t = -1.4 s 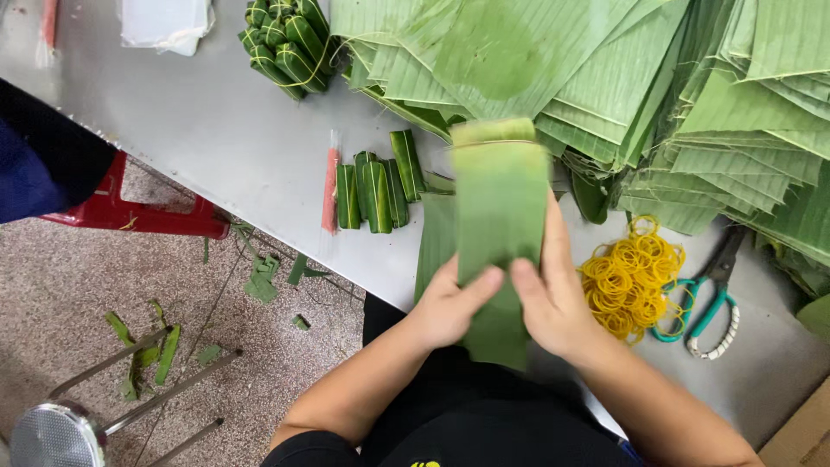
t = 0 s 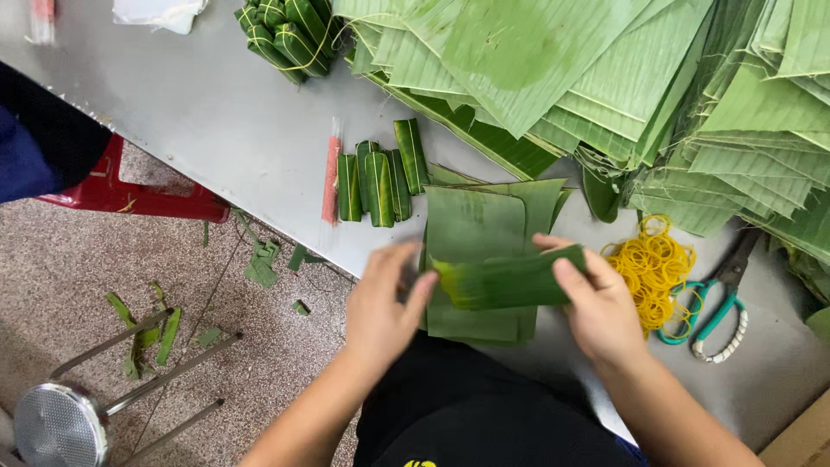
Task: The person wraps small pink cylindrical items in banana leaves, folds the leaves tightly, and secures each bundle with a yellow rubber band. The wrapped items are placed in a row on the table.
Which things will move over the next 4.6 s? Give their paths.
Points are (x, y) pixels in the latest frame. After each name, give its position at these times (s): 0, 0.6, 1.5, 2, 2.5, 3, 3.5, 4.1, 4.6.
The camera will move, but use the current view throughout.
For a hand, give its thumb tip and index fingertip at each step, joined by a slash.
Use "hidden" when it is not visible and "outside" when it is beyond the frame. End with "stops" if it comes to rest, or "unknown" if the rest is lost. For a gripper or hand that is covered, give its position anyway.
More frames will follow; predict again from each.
banana leaf strips: (508, 280) (558, 235) (483, 247) (490, 244) (487, 242) (484, 232) (488, 225) (491, 251) (489, 252)
pink sausage in plastic: (331, 179) (331, 179) (414, 229) (478, 273) (486, 271) hidden hidden hidden hidden
left hand: (430, 278)/(416, 248) (431, 251)/(428, 215) (426, 270)/(433, 230) (441, 269)/(453, 266) (470, 284)/(463, 273) (474, 271)/(475, 253) (473, 270)/(481, 250) (480, 295)/(488, 279) (485, 294)/(483, 269)
right hand: (560, 262)/(541, 249) (576, 264)/(575, 241) (484, 289)/(471, 263) (518, 284)/(512, 293) (506, 286)/(510, 273) (502, 285)/(500, 260) (521, 279)/(496, 249) (503, 300)/(499, 273) (502, 294)/(502, 265)

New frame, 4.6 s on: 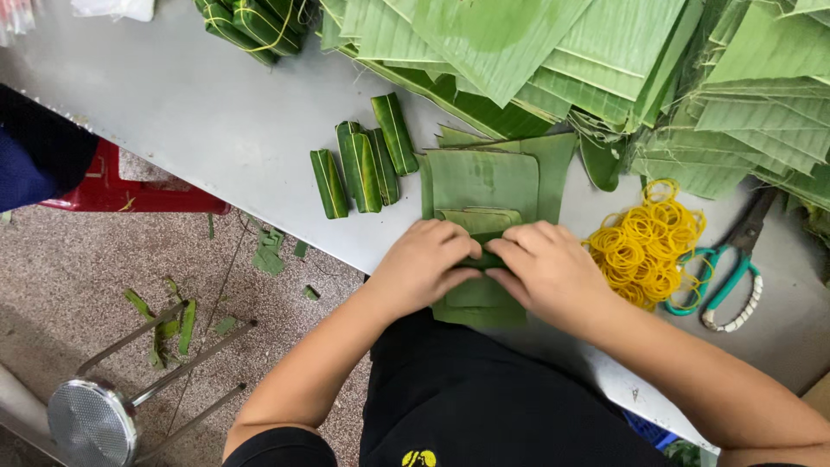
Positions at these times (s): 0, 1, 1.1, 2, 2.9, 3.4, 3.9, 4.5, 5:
banana leaf strips: (480, 236) (472, 200) (472, 203) hidden hidden hidden hidden hidden hidden
banana leaf wrapper: (481, 227) (471, 192) (471, 195) (475, 255) (511, 298) (518, 295) (525, 280) (530, 288) (508, 276)
left hand: (477, 279)/(474, 254) (471, 219)/(461, 179) (468, 217)/(465, 176) (488, 271)/(485, 241) (504, 297)/(516, 250) (503, 282)/(529, 274) (502, 311)/(528, 237) (519, 325)/(524, 247) (504, 334)/(494, 223)
right hand: (496, 278)/(494, 249) (499, 223)/(488, 184) (493, 220)/(488, 182) (490, 309)/(472, 261) (506, 306)/(501, 278) (499, 300)/(504, 269) (534, 252)/(525, 241) (561, 241)/(531, 244) (643, 230)/(645, 218)

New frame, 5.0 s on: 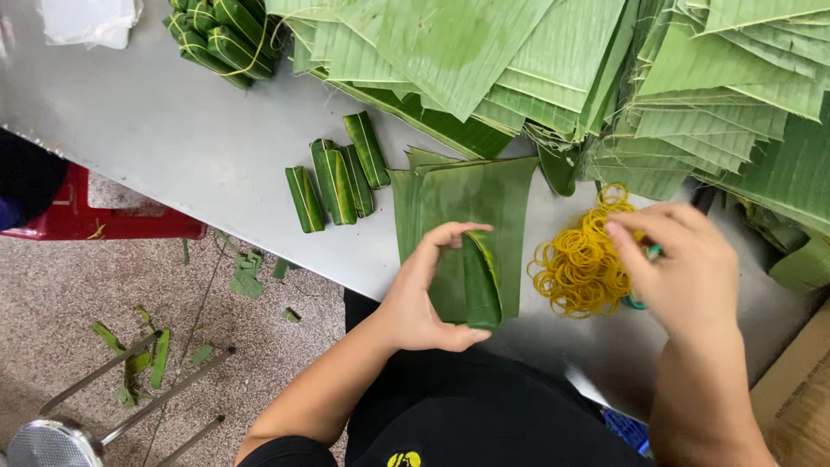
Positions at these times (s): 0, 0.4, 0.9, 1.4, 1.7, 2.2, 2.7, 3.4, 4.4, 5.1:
banana leaf wrapper: (481, 279) (460, 289) (451, 253) (434, 276) (452, 266) (440, 309) (310, 194) (293, 193) stops
yellow rubber band: hidden (500, 279) (443, 259) (436, 278) (476, 271) (467, 312) (318, 192) (307, 192) stops
banana leaf strips: hidden hidden hidden hidden hidden hidden hidden (463, 234) (401, 235) (404, 232)
large banana leaf sheet: hidden hidden hidden hidden hidden hidden hidden (454, 32) (454, 32) outside
left hand: (482, 336)/(467, 230) (443, 348)/(477, 243) (450, 299)/(455, 213) (467, 292)/(402, 237) (472, 304)/(425, 216) (437, 362)/(454, 251) (317, 246)/(297, 183) (445, 248)/(454, 231) (409, 234)/(425, 195) (395, 254)/(429, 196)
right hand: (606, 230)/(607, 219) (512, 256)/(504, 263) (465, 303)/(470, 299) (518, 252)/(479, 216) (478, 299)/(450, 263) (477, 266)/(455, 276) (473, 115)/(448, 123) (484, 255)/(470, 245) (442, 171)/(435, 140) (585, 45)/(564, 39)

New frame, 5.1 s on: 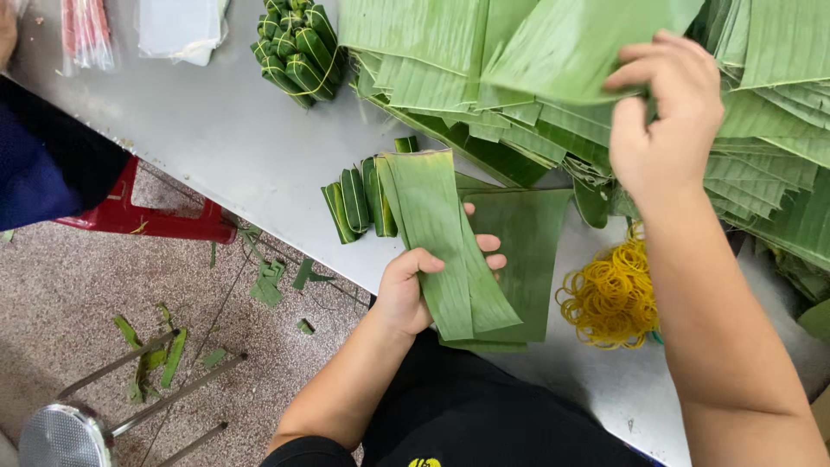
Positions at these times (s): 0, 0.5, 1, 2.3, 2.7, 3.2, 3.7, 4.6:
banana leaf strips: (444, 244) (446, 256) (447, 257) (502, 273) (489, 298) (509, 319) (508, 274) (502, 269)
large banana leaf sheet: (590, 45) (601, 31) (643, 17) (608, 58) stops
yellow-green wrapped leaf roll: (383, 205) (383, 205) (383, 205) (383, 205) (383, 205) (383, 205) (383, 205) (393, 168)
dark green wrapped leaf roll: (405, 196) (405, 196) (405, 196) (405, 196) (405, 196) (405, 196) (405, 196) (405, 174)
green wrapped leaf roll: (406, 145) (406, 145) (406, 145) (406, 145) (406, 145) (406, 145) (406, 145) (424, 167)
left hand: (434, 264)/(469, 213) (446, 260)/(475, 231) (448, 261)/(477, 233) (487, 315)/(518, 297) (464, 263)/(491, 268) (509, 340)/(501, 333) (398, 223)/(365, 186) (424, 181)/(371, 113)
right hand: (636, 89)/(617, 82) (508, 104)/(511, 96) (586, 57)/(576, 7) (531, 283)/(521, 243) (496, 377)/(485, 312) (507, 294)/(540, 303) (505, 315)/(478, 288) (485, 327)/(471, 293)

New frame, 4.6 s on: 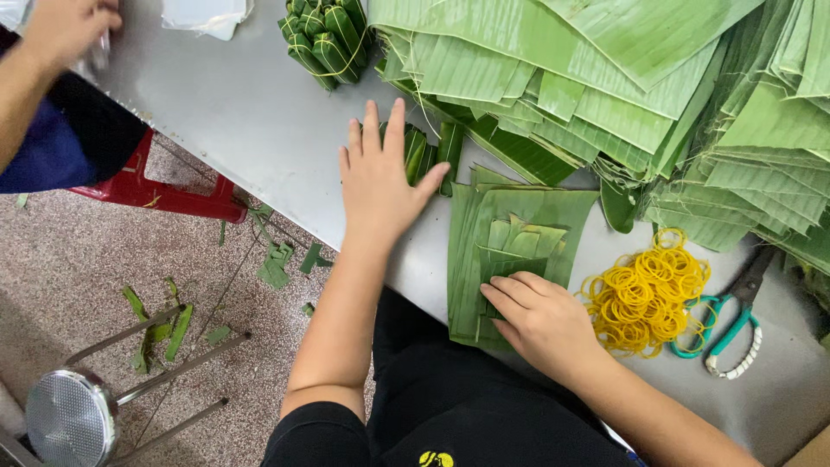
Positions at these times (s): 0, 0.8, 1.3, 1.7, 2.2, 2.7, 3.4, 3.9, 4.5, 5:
banana leaf strips: (519, 266) (515, 266) (524, 260) (524, 260) (524, 261) (525, 258) (528, 244) (519, 271) (521, 271) (525, 267)
pink sausage in plastic: hidden (302, 124) (479, 279) (508, 292) (518, 289) hidden hidden hidden hidden hidden
left hand: (446, 171)/(398, 97) (305, 143)/(292, 135) (486, 289)/(500, 258) (483, 285)/(495, 287) (504, 302)/(502, 285) (513, 298)/(512, 279) (488, 333)/(504, 317) (492, 330)/(498, 314) (494, 337)/(510, 303) (513, 262)/(510, 253)
right hand: (497, 323)/(486, 287) (500, 322)/(487, 286) (527, 298)/(509, 265) (554, 310)/(541, 320) (529, 311)/(535, 292) (530, 302)/(530, 279) (529, 277)/(526, 250) (532, 346)/(523, 275) (537, 336)/(525, 277) (528, 299)/(532, 269)

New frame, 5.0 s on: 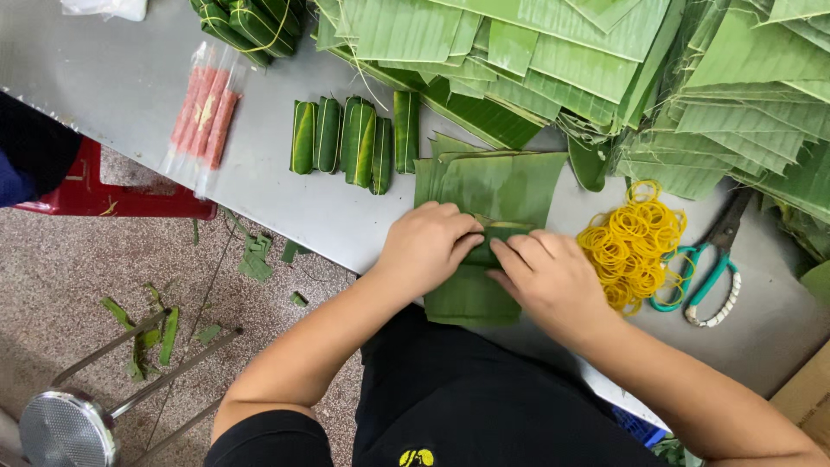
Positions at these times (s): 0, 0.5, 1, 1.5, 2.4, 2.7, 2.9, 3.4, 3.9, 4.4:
banana leaf wrapper: (490, 231) (494, 231) (489, 211) (489, 196) (472, 260) (499, 281) (495, 279) (488, 263) (503, 286) (492, 266)
left hand: (478, 240)/(475, 231) (485, 250)/(479, 232) (482, 229)/(482, 205) (486, 217)/(486, 173) (487, 273)/(481, 230) (487, 313)/(490, 215) (481, 317)/(491, 211) (494, 318)/(483, 218) (480, 298)/(508, 263) (492, 325)/(474, 226)
right hand: (497, 277)/(497, 246) (497, 259)/(498, 231) (499, 232)/(502, 208) (501, 217)/(498, 178) (479, 320)/(461, 265) (494, 322)/(493, 230) (497, 323)/(489, 261) (502, 299)/(487, 250) (498, 298)/(486, 282) (522, 289)/(514, 246)

